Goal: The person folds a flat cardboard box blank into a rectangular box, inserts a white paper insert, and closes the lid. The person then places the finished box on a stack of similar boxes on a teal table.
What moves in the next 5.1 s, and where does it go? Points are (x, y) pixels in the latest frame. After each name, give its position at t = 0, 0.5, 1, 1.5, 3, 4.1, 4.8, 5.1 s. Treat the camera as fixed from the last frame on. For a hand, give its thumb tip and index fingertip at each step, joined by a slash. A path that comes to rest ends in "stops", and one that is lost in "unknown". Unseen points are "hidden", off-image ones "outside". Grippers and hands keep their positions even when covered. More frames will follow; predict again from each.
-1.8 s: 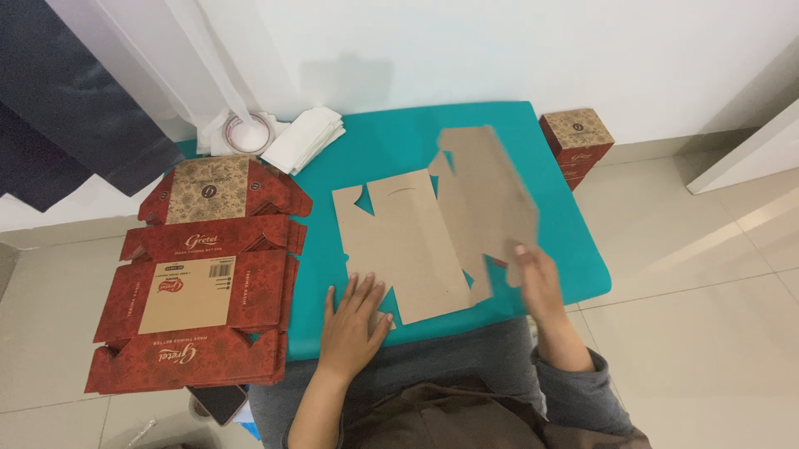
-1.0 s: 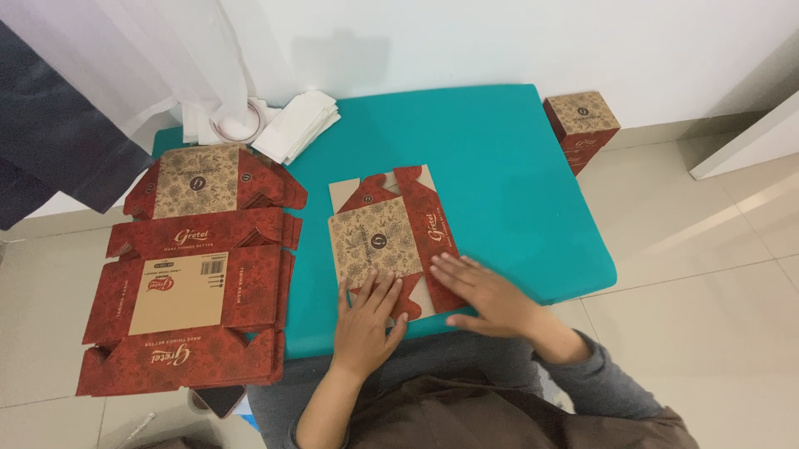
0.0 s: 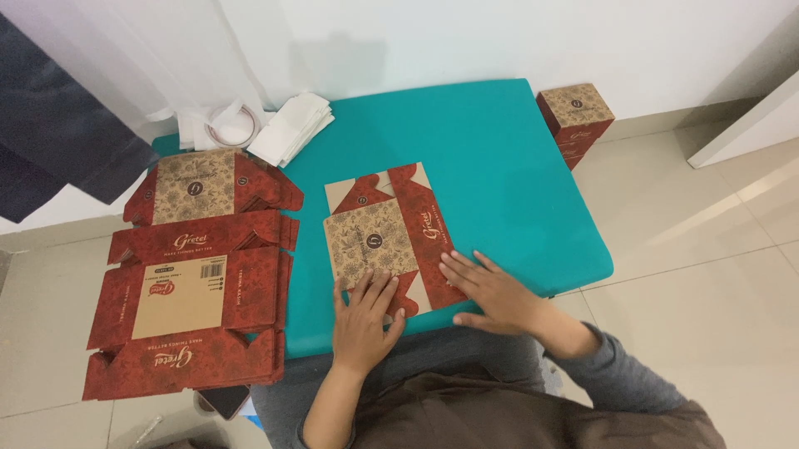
red and tan cardboard box: (392, 241) (388, 244) (412, 234) (414, 233) (402, 233) (405, 233) (401, 227) (396, 217)
left hand: (403, 309)/(397, 278) (366, 297)/(328, 267) (383, 301)/(383, 278) (384, 302)/(385, 281) (346, 320)/(330, 289) (414, 301)/(390, 258) (374, 323)/(368, 298) (359, 280)/(352, 259)
right hand: (452, 321)/(439, 265) (428, 289)/(429, 253) (507, 234)/(512, 220) (509, 238)/(516, 216) (479, 273)/(485, 236) (426, 310)/(430, 263) (478, 298)/(473, 274) (479, 256)/(473, 245)

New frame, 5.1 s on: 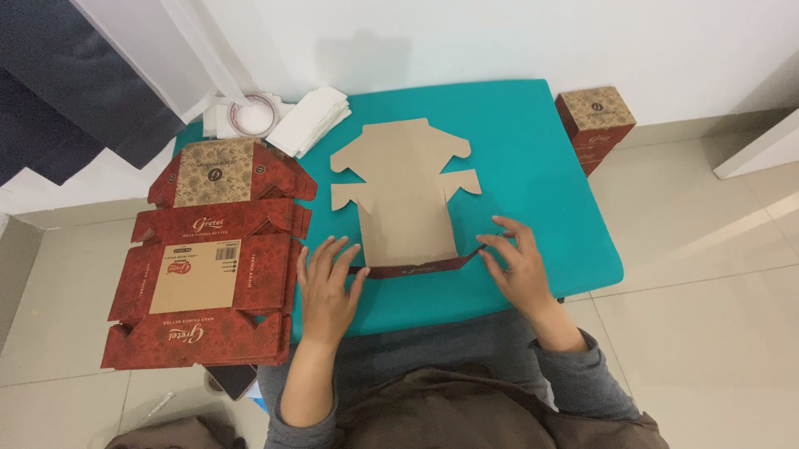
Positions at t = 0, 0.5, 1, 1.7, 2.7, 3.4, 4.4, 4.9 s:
red and tan cardboard box: (404, 210) (407, 207) (411, 206) (407, 202) (418, 221) (413, 222) (410, 223) (402, 212)
left hand: (365, 268)/(359, 247) (443, 269)/(450, 238) (437, 269)/(452, 244) (443, 260)/(451, 248) (386, 256)/(396, 234) (418, 267)/(407, 243) (418, 270)/(410, 243) (397, 269)/(387, 243)
right hand: (484, 252)/(479, 241) (469, 245)/(460, 239) (469, 261)/(459, 257) (465, 247)/(442, 225) (521, 220)/(517, 229) (448, 304)/(451, 296) (452, 291)/(441, 266) (459, 265)/(457, 260)

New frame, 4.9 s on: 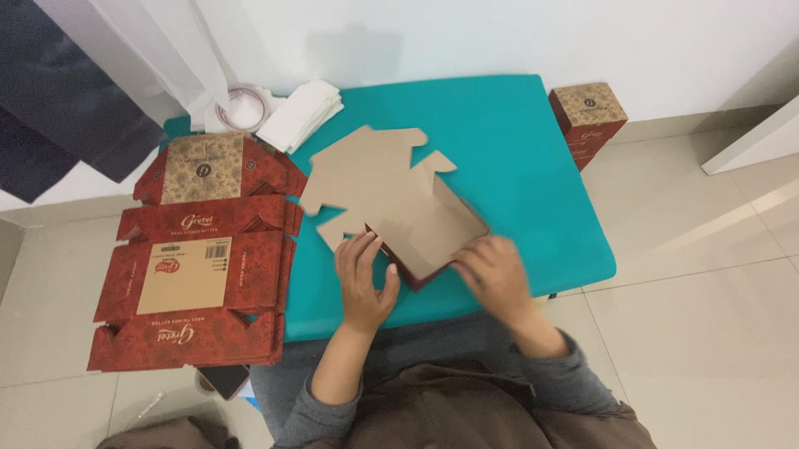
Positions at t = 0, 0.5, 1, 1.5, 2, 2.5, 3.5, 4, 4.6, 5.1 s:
red and tan cardboard box: (397, 208) (400, 196) (400, 195) (428, 222) (425, 217) (418, 214) (403, 212) (392, 212) (385, 227) (397, 217)
left hand: (392, 266)/(382, 240) (398, 280)/(394, 249) (393, 277)/(393, 256) (365, 255)/(370, 239) (375, 256)/(376, 251) (377, 256)/(380, 249) (373, 262)/(375, 241) (366, 269)/(362, 244) (318, 272)/(320, 247) (381, 278)/(386, 272)
right hand: (454, 262)/(452, 257) (434, 271)/(429, 230) (450, 230)/(443, 222) (403, 268)/(391, 246) (452, 288)/(447, 275) (439, 253)/(437, 247) (394, 253)/(390, 257) (390, 262)/(382, 262) (444, 258)/(435, 244) (441, 263)/(430, 258)

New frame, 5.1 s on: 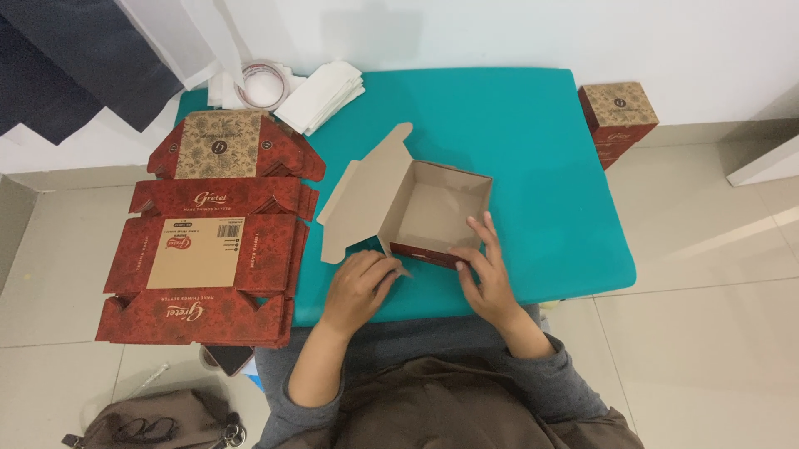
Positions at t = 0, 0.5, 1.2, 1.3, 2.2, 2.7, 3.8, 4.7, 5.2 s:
red and tan cardboard box: (418, 210) (420, 206) (423, 205) (423, 206) (423, 207) (432, 223) (404, 210) (400, 198) (407, 197)
left hand: (398, 270)/(403, 265) (410, 249)/(409, 239) (406, 240)/(410, 239) (407, 241)/(409, 239) (427, 261)/(440, 239) (425, 279)/(408, 266) (373, 258)/(387, 253) (406, 231)/(421, 241) (410, 232)/(425, 247)
right hand: (460, 260)/(449, 254) (460, 259)/(447, 253) (461, 260)/(448, 255) (460, 260)/(449, 256) (459, 260)/(446, 254) (496, 238)/(488, 219) (449, 224)/(470, 194) (430, 290)/(425, 288) (430, 258)/(419, 259)

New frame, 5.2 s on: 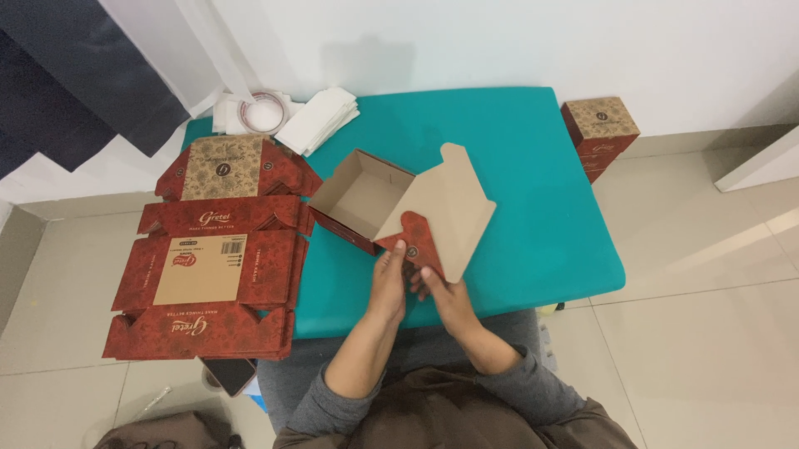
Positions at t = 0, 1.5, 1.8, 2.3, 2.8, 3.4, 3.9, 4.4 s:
left hand: (404, 243)/(419, 257) (384, 266)/(390, 257) (405, 273)/(399, 262) (385, 252)/(367, 241) (403, 260)/(386, 238) (415, 285)/(401, 263) (337, 248)/(327, 220) (355, 196)/(338, 188)
right hand: (424, 267)/(414, 269) (410, 275)/(415, 275) (416, 263)/(419, 286) (429, 268)/(424, 281) (430, 270)/(429, 238) (433, 240)/(456, 221) (471, 236)/(476, 215) (420, 288)/(419, 277)

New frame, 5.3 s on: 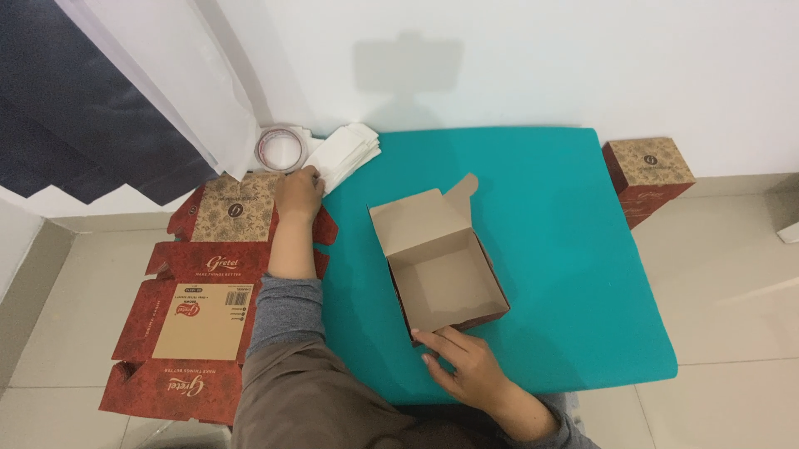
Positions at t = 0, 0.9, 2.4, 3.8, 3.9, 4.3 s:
white paper insert: (340, 155) (400, 182) (436, 368) (445, 293) stops
left hand: (320, 180)/(317, 180) (361, 223)/(366, 224) (390, 362)/(396, 344) (407, 297)/(411, 294) (407, 296)/(408, 292) (448, 368)/(430, 339)
right hand: (425, 355)/(415, 333) (451, 364)/(424, 341) (463, 376)/(473, 363) (479, 268)/(469, 262) (474, 272)/(465, 267) (440, 343)/(467, 310)

